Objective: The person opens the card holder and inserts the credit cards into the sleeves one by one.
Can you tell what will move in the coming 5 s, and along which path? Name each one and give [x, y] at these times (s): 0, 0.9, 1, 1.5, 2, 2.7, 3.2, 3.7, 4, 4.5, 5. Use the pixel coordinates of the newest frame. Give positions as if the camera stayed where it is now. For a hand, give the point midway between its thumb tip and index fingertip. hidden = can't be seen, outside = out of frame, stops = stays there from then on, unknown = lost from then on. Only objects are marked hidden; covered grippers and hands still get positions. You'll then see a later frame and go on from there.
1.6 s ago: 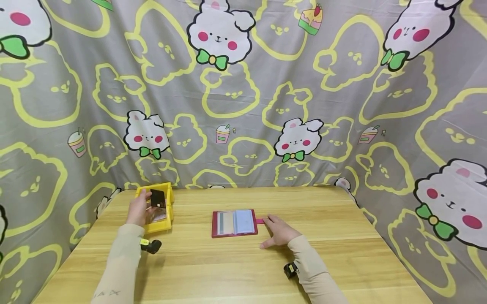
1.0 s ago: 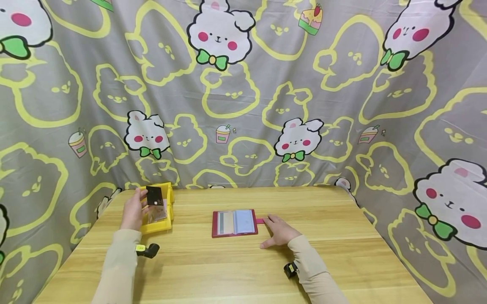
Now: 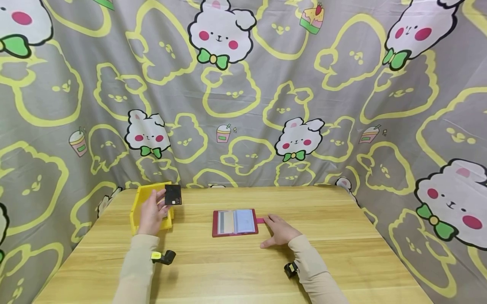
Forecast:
black credit card: [174, 195] [201, 205] [202, 206] [211, 210] [217, 211] [222, 213] [227, 214] [242, 205] [244, 205] [244, 209] [245, 211]
left hand: [156, 191] [186, 201] [188, 202] [198, 204] [204, 204] [209, 208] [215, 208] [215, 209] [217, 219] [219, 227] [219, 228]

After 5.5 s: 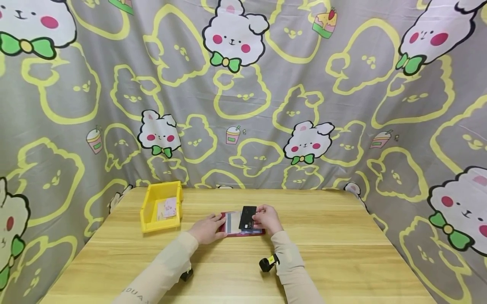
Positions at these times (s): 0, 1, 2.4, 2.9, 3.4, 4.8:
black credit card: [247, 218] [248, 219] [237, 221] [233, 222] stops
left hand: [226, 229] [226, 228] [225, 227] [225, 227] [224, 223] [173, 190]
right hand: [254, 217] [255, 218] [244, 221] [240, 221] [246, 216] [269, 235]

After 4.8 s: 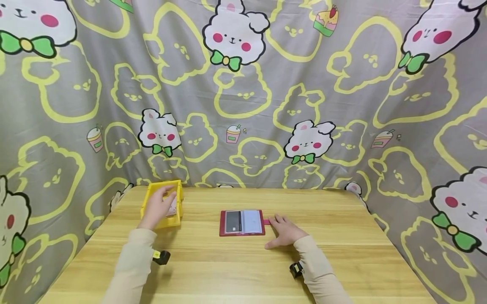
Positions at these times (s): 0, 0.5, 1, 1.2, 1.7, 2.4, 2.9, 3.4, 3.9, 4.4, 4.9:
pink patterned card: [172, 206] [172, 206] [172, 206] [172, 206] [171, 202] [170, 200] [167, 193] [173, 177] [197, 179] [217, 198] [227, 208]
left hand: [174, 189] [165, 188] [160, 194] [160, 194] [163, 192] [165, 194] [159, 187] [160, 172] [185, 175] [211, 197] [222, 209]

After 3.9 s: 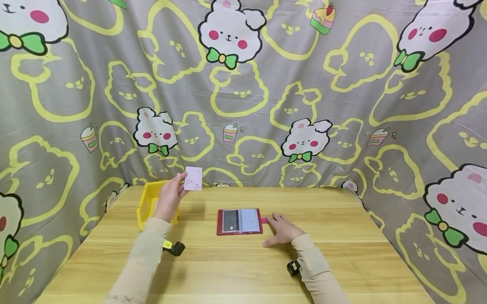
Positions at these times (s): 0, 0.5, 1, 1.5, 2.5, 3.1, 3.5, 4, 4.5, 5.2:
pink patterned card: [193, 178] [214, 197] [224, 208] [234, 218] [235, 219] [235, 219] [238, 220] [241, 220] [245, 220] [249, 221]
left hand: [181, 174] [208, 196] [219, 208] [230, 218] [232, 220] [231, 221] [235, 221] [235, 215] [238, 215] [245, 219]

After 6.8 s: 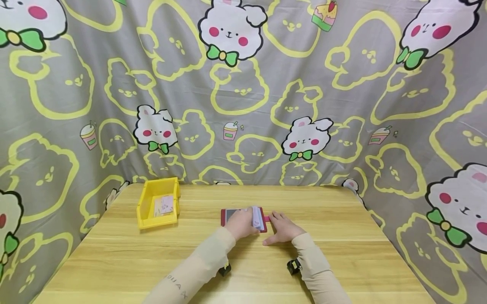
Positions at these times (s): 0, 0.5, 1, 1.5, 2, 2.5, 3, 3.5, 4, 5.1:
pink patterned card: [256, 218] [246, 213] [237, 218] stops
left hand: [256, 223] [248, 214] [230, 221] [213, 221] [183, 197] [164, 187] [160, 192] [160, 191] [160, 193] [165, 194]

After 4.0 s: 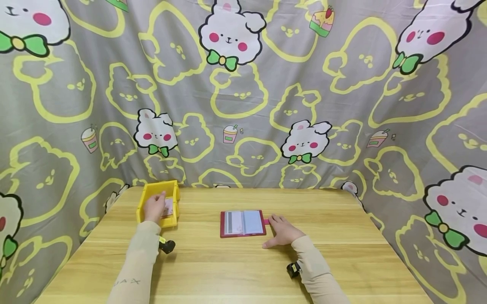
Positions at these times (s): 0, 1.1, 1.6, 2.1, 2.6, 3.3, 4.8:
pink patterned card: [167, 207] [168, 207] [167, 201] [162, 193] [177, 186] [214, 195] [246, 207]
left hand: [160, 195] [164, 196] [160, 193] [153, 184] [165, 178] [204, 187] [235, 200]

